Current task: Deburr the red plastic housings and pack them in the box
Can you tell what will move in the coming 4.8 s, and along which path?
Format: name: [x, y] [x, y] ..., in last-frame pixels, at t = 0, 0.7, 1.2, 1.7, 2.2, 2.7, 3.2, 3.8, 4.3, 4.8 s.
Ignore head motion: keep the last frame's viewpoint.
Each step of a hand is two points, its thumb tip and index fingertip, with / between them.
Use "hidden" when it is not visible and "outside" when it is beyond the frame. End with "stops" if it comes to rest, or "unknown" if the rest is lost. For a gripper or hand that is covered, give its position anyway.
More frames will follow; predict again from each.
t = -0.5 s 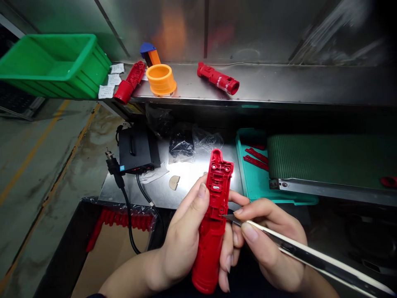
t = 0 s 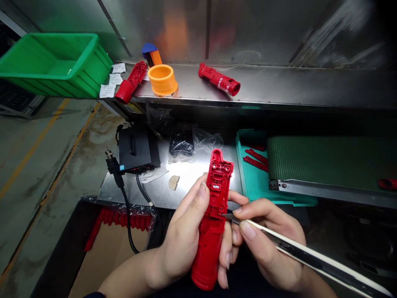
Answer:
white-handled deburring knife: [309, 257] [308, 259] [307, 256] [309, 261] [307, 261] [306, 261] [309, 262] [312, 260] [314, 272] [314, 270]
left hand: [205, 185]/[235, 182] [203, 184]/[238, 186] [205, 184]/[238, 186] [203, 186]/[237, 186] [204, 185]/[234, 182] [204, 183]/[240, 188] [207, 182]/[242, 192] [198, 183]/[227, 186] [197, 187]/[232, 196] [199, 185]/[233, 191]
right hand: [240, 224]/[238, 219] [239, 224]/[237, 220] [239, 224]/[238, 221] [241, 224]/[239, 223] [242, 224]/[239, 223] [240, 225]/[238, 222] [239, 223]/[236, 223] [236, 225]/[234, 226] [238, 232]/[236, 229] [238, 229]/[236, 228]

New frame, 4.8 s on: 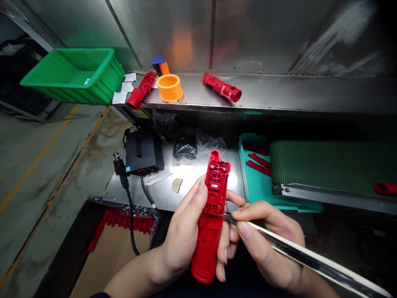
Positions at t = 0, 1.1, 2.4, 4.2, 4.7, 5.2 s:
red plastic housing: [211, 217] [213, 220] [196, 208] [162, 267] [166, 251] [168, 243]
white-handled deburring knife: [306, 256] [307, 262] hidden [284, 281] [284, 279] [282, 272]
left hand: [203, 183]/[234, 190] [204, 185]/[233, 188] [181, 217]/[214, 198] [209, 270]/[162, 224] unknown
right hand: [239, 223]/[237, 220] [244, 227]/[241, 226] unknown

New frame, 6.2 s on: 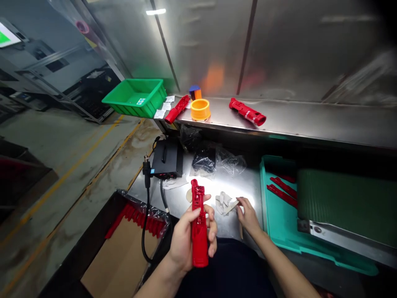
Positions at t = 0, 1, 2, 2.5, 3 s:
red plastic housing: [198, 225] [203, 216] [157, 192] [122, 205] [111, 211]
white-handled deburring knife: [232, 207] hidden [249, 208] [249, 208] hidden
left hand: [201, 206]/[209, 197] [204, 196]/[216, 195] [165, 183]/[164, 184] [127, 195]/[128, 196] [113, 201]/[119, 201]

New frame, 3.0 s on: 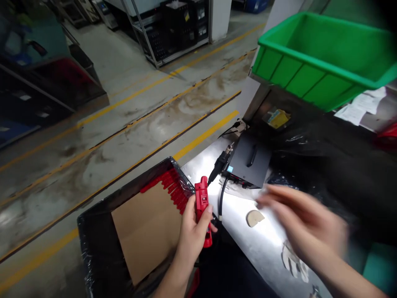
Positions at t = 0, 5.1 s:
red plastic housing: [203, 212] [236, 187]
black hot air gun: [220, 165] outside
left hand: [212, 203]/[207, 198] [231, 173]/[242, 175]
right hand: [261, 203]/[259, 189] [313, 213]/[341, 197]

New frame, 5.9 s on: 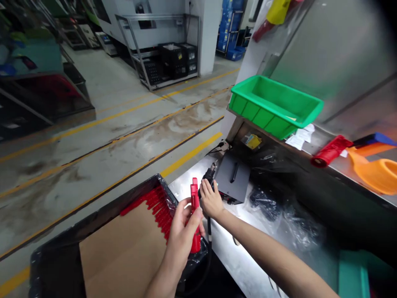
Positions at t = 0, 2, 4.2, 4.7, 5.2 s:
red plastic housing: [195, 215] hidden outside outside [153, 284]
right hand: [201, 197]/[198, 185] outside unknown

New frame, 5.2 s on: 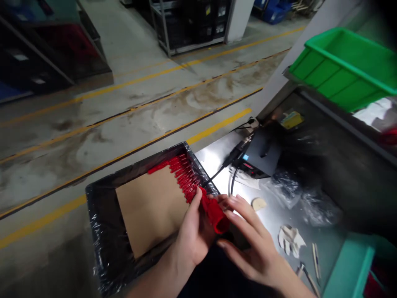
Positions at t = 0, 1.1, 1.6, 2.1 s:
red plastic housing: [212, 211] [260, 208] [250, 205] [234, 226]
right hand: [230, 239]/[227, 214] [259, 220]/[256, 202] [244, 220]/[250, 204] [234, 242]/[255, 210]

